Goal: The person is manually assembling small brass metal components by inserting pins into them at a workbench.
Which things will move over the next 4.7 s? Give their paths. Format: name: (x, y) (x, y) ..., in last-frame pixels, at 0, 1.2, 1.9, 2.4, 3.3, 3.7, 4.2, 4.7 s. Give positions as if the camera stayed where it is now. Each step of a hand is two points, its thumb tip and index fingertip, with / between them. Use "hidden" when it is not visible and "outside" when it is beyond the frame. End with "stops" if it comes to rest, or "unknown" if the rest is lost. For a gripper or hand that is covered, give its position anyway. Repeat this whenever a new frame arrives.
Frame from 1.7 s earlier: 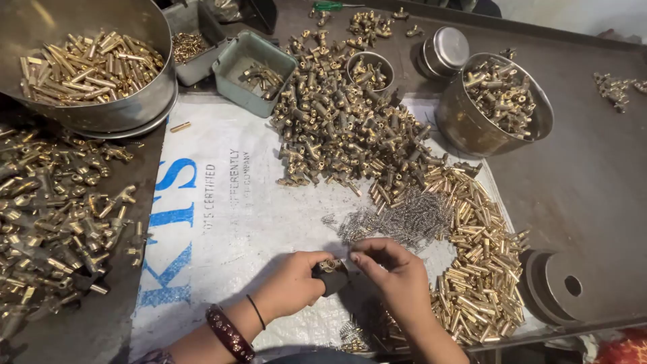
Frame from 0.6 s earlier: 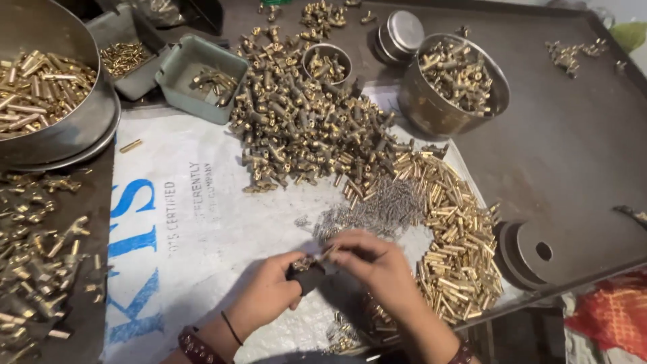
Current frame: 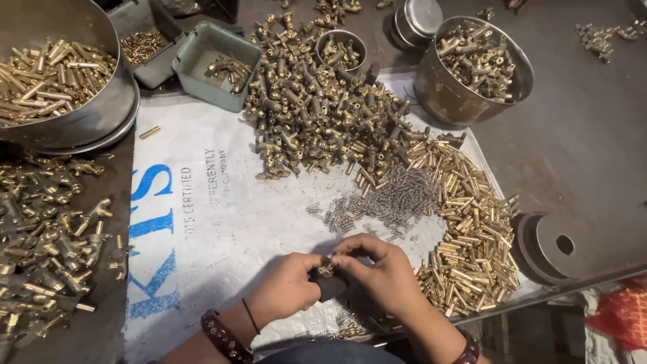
handful of brass fittings: (326, 270) (312, 267) (298, 277) (310, 276) (316, 255) (316, 258) stops
left hand: (336, 285)/(336, 282) (318, 240)/(324, 270) (306, 243)/(315, 260) (324, 258)/(327, 281) (322, 269)/(333, 265) (329, 270)/(339, 255) (322, 276)/(335, 256) (322, 277)/(336, 266)
right hand: (340, 261)/(338, 254) (376, 273)/(377, 263) (318, 267)/(319, 256) (383, 167)/(398, 151) (349, 189)/(353, 179) (327, 258)/(332, 249) (330, 257)/(330, 245) (362, 183)/(367, 173)

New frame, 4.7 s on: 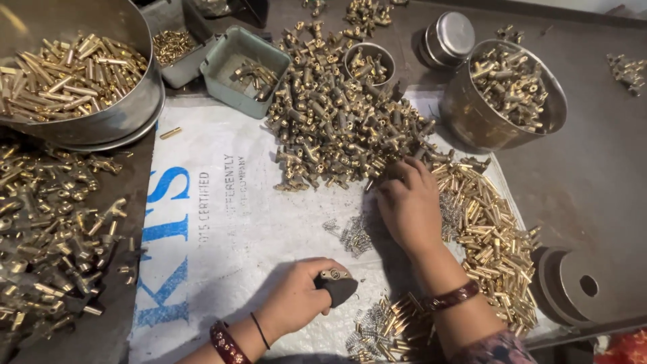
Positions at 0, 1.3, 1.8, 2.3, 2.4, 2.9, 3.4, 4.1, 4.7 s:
handful of brass fittings: (332, 275) (333, 279) (317, 282) (312, 283) (311, 285) (310, 287) (310, 285) (313, 298) (311, 296)
left hand: (334, 292)/(349, 282) (341, 296)/(340, 297) (328, 254)/(336, 275) (317, 255)/(329, 274) (316, 246)/(328, 271) (318, 250)/(330, 268) (314, 252)/(333, 267) (322, 269)/(334, 278) (332, 264)/(340, 263)
right hand: (382, 197)/(389, 188) (350, 277)/(342, 271) (359, 328)/(355, 316) (362, 323)/(358, 298) (351, 288)/(355, 279) (333, 281)/(337, 270) (338, 282)/(339, 272) (345, 274)/(348, 268) (385, 194)/(396, 176)

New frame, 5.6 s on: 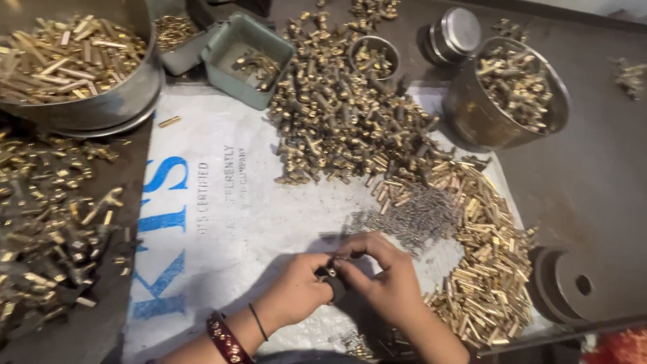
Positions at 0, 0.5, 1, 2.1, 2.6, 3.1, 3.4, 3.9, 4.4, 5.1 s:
handful of brass fittings: (330, 271) (332, 268) (333, 270) (328, 283) (323, 299) (320, 286) (321, 287) (307, 288) (310, 295) (318, 299)
left hand: (336, 287)/(346, 278) (344, 276)/(357, 264) (338, 286)/(354, 277) (335, 292)/(345, 286) (341, 275)/(347, 294) (328, 245)/(336, 280) (330, 247)/(340, 282) (310, 256)/(329, 267) (323, 259)/(334, 273) (342, 278)/(350, 282)
right hand: (342, 267)/(344, 255) (373, 204)/(370, 193) (381, 214)/(377, 208) (344, 272)/(359, 269) (380, 268)/(381, 264) (394, 296)/(396, 284) (386, 283)/(394, 269) (339, 282)/(334, 269) (334, 290)/(338, 280) (432, 189)/(434, 179)

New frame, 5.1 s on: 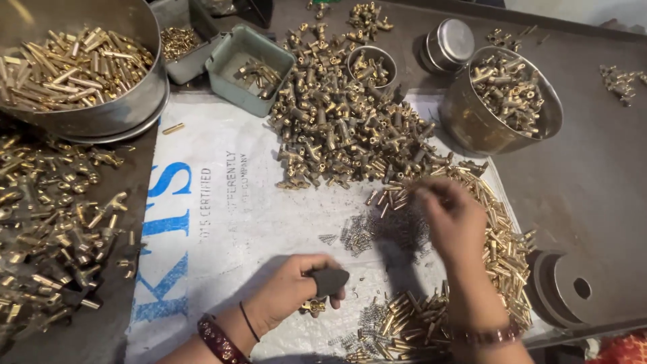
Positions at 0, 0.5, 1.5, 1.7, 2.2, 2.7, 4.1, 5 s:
handful of brass fittings: (314, 299) (326, 272) (324, 274) (324, 271) (323, 267) (335, 275) (317, 290) (307, 294)
left hand: (338, 279)/(345, 283) (343, 286)/(341, 280) (339, 279)/(349, 263) (337, 285)/(349, 268) (337, 277)/(346, 263) (342, 292)/(347, 275) (328, 255)/(341, 277) (313, 262)/(327, 268)
right hand: (426, 191)/(428, 181) (376, 211)/(376, 206) (359, 270)/(359, 259) (361, 270)/(359, 261) (369, 203)/(370, 193) (370, 263)/(363, 253) (406, 290)/(403, 277) (331, 283)/(336, 273)

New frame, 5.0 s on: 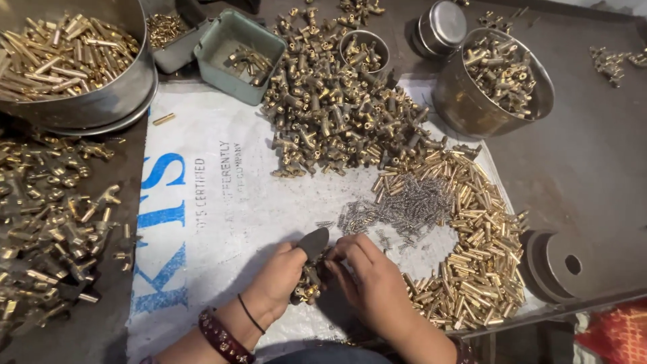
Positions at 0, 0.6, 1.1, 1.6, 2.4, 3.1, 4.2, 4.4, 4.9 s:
handful of brass fittings: (307, 280) (292, 258) hidden hidden hidden hidden hidden hidden hidden
handful of brass fittings: hidden hidden hidden (284, 166) (322, 265) (326, 263) (324, 267) (326, 260) (324, 260)
left hand: (312, 249)/(327, 255) (300, 231)/(306, 243) (38, 163)/outside (280, 192)/(277, 176) (337, 278)/(342, 261) (320, 284)/(341, 273) (325, 283)/(333, 275) (322, 279)/(339, 268) (317, 279)/(340, 270)
right hand: (332, 268)/(336, 257) (342, 277)/(347, 271) (372, 282)/(372, 274) (345, 241)/(344, 235) (342, 214)/(348, 204) (349, 229)/(350, 217) (339, 268)/(343, 256) (347, 235)/(345, 227) (371, 186)/(376, 179)

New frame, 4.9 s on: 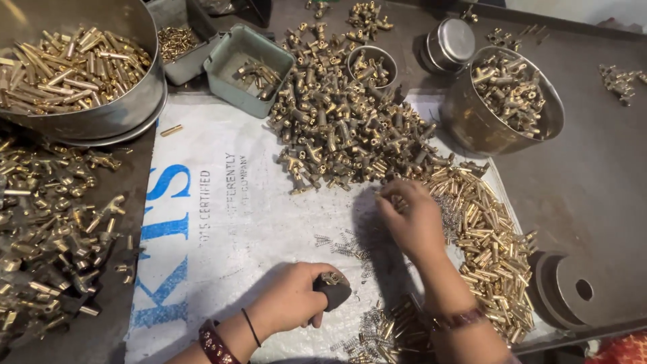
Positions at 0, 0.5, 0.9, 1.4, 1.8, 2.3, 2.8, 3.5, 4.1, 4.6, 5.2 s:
handful of brass fittings: (331, 279) (332, 279) (333, 281) (330, 305) (322, 292) (321, 280) (320, 288) (306, 270) (313, 252) (324, 270) (325, 269)
left hand: (323, 299)/(346, 290) (333, 298)/(341, 288) (338, 302)/(338, 297) (343, 296)/(349, 302) (334, 265)/(343, 286) (321, 249)/(329, 288) (322, 266)/(336, 282) (303, 250)/(320, 260) (329, 265)/(338, 245) (323, 287)/(342, 273) (332, 284)/(343, 275)
right hand: (380, 203)/(385, 195) (351, 271)/(343, 265) (346, 280)/(341, 273) (352, 284)/(341, 279) (409, 298)/(403, 285) (382, 309)/(386, 295) (341, 292)/(344, 280) (377, 232)/(382, 224) (367, 224)/(368, 213) (344, 236)/(347, 226) (392, 195)/(395, 185)

